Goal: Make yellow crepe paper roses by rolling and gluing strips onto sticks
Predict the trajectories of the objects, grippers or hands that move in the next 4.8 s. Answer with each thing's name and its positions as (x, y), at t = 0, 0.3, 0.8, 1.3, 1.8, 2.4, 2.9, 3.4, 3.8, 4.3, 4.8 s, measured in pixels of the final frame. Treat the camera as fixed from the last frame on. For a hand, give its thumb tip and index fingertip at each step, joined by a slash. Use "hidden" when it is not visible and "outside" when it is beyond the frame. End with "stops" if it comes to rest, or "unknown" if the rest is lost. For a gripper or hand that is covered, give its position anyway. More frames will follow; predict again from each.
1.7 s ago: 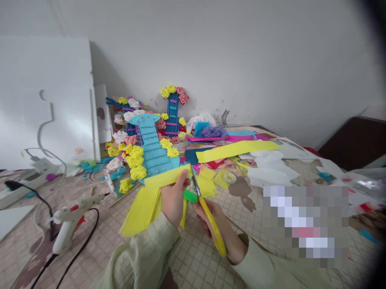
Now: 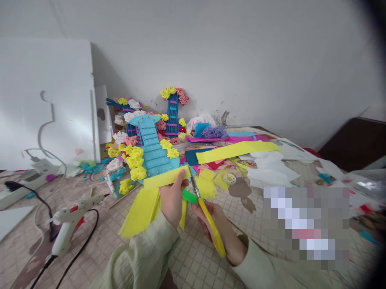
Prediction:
scissors with yellow and red handles: (204, 208) (203, 208) (203, 208) (226, 187) (238, 190) (241, 192) stops
short yellow crepe paper strip: (166, 178) (166, 178) (166, 178) (167, 178) (182, 191) (205, 229) (200, 238) (197, 237) (198, 242) (198, 236) (196, 242)
left hand: (185, 172)/(181, 172) (185, 171)/(180, 171) (185, 172)/(180, 171) (186, 172)/(181, 171) (198, 190)/(195, 195) (198, 220)/(197, 227) (185, 212)/(185, 214) (188, 214)/(188, 214) (194, 220)/(190, 224) (189, 215)/(186, 214) (187, 212)/(187, 216)
right hand: (190, 204)/(200, 218) (190, 204)/(201, 218) (190, 203)/(201, 218) (216, 186)/(224, 194) (236, 184)/(236, 184) (196, 212)/(198, 222) (194, 214)/(192, 219) (193, 218)/(191, 223) (193, 216)/(192, 222) (191, 219)/(195, 225) (189, 221)/(194, 226)

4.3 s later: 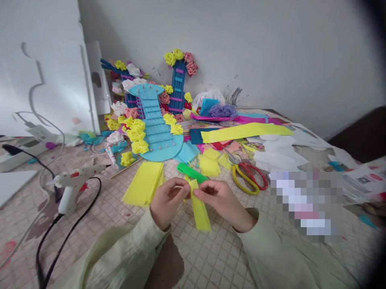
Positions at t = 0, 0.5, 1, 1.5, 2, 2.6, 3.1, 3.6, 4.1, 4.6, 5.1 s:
short yellow crepe paper strip: (200, 207) (198, 213) (190, 212) (190, 219) (188, 217) (187, 219) (188, 223) (188, 221) (188, 221) (188, 220) (186, 218)
left hand: (193, 188)/(189, 187) (190, 185)/(189, 189) (189, 190)/(191, 189) (192, 191)/(191, 197) (193, 193)/(193, 194) (196, 199)/(191, 187) (198, 200)/(196, 204) (197, 202)/(196, 205) (197, 201)/(194, 208) (196, 199)/(189, 210) (195, 197)/(191, 205)
right hand: (194, 192)/(197, 198) (192, 194)/(196, 199) (194, 188)/(198, 195) (197, 192)/(197, 191) (197, 196)/(191, 194) (193, 193)/(192, 196) (194, 190)/(191, 194) (194, 191)/(190, 193) (195, 191)/(191, 191) (194, 195)/(192, 197) (195, 195)/(193, 197)

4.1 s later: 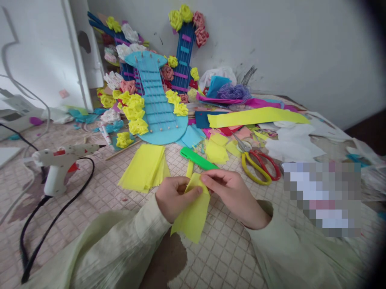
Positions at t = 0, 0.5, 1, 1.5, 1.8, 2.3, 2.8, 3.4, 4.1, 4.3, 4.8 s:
short yellow crepe paper strip: (193, 210) (192, 210) (191, 207) (196, 208) (199, 200) (202, 199) (197, 210) (198, 207) (200, 210) (201, 217) (201, 216)
left hand: (204, 189)/(199, 196) (202, 186)/(194, 198) (202, 184)/(196, 192) (208, 191)/(200, 195) (195, 178)/(193, 180) (154, 143)/(154, 164) (198, 181)/(194, 181) (195, 181)/(193, 177) (200, 184)/(197, 177) (200, 187)/(198, 178) (204, 191)/(201, 181)
right hand: (202, 177)/(197, 178) (201, 182)/(197, 184) (202, 182)/(198, 184) (201, 184)/(200, 187) (205, 177)/(205, 182) (208, 176)/(207, 181) (204, 183)/(201, 187) (205, 179)/(203, 185) (205, 180)/(202, 184) stops

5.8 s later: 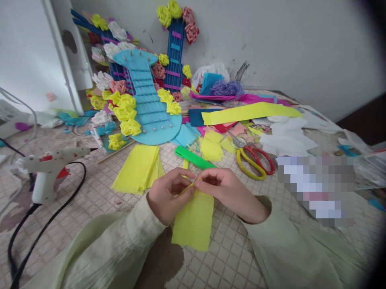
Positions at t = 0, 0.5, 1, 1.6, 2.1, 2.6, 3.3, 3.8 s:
short yellow crepe paper strip: (194, 218) (192, 216) (191, 213) (190, 215) (192, 201) (195, 199) (190, 205) (190, 206)
left hand: (197, 188)/(195, 180) (196, 187)/(195, 180) (196, 186)/(193, 179) (194, 184)/(191, 178) (189, 176)/(181, 171) (195, 181)/(193, 187) (198, 186)/(194, 191) (197, 187)/(194, 192)
right hand: (195, 183)/(195, 187) (196, 182)/(195, 186) (196, 181)/(194, 184) (196, 183)/(196, 188) (203, 171)/(204, 177) (203, 169)/(203, 180) (198, 179)/(197, 185) (199, 176)/(197, 181)

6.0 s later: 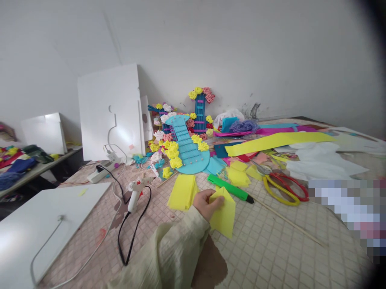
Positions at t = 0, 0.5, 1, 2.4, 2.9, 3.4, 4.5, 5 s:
short yellow crepe paper strip: (224, 213) (224, 213) (226, 216) (229, 187) (229, 189) (229, 185) (224, 207) (222, 211)

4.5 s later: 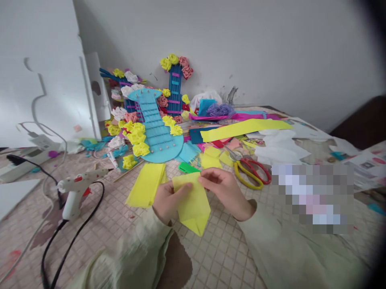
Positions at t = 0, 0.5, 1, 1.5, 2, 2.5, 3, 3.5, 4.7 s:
short yellow crepe paper strip: (192, 202) (189, 209) (187, 208) (189, 212) (190, 214) (190, 214) (189, 213) (188, 212) (186, 209)
left hand: (194, 184)/(194, 186) (191, 184)/(192, 190) (195, 189)/(192, 196) (196, 195)/(194, 199) (199, 197)/(196, 201) (198, 197)/(197, 201) (197, 197)/(194, 204) (197, 197)/(194, 203) (195, 192)/(190, 200)
right hand: (199, 179)/(199, 178) (199, 188)/(193, 189) (198, 186)/(194, 183) (196, 187)/(194, 190) (195, 187)/(193, 190) (196, 186)/(195, 191) (195, 186)/(194, 190) (195, 189)/(194, 194) (195, 190)/(193, 192)

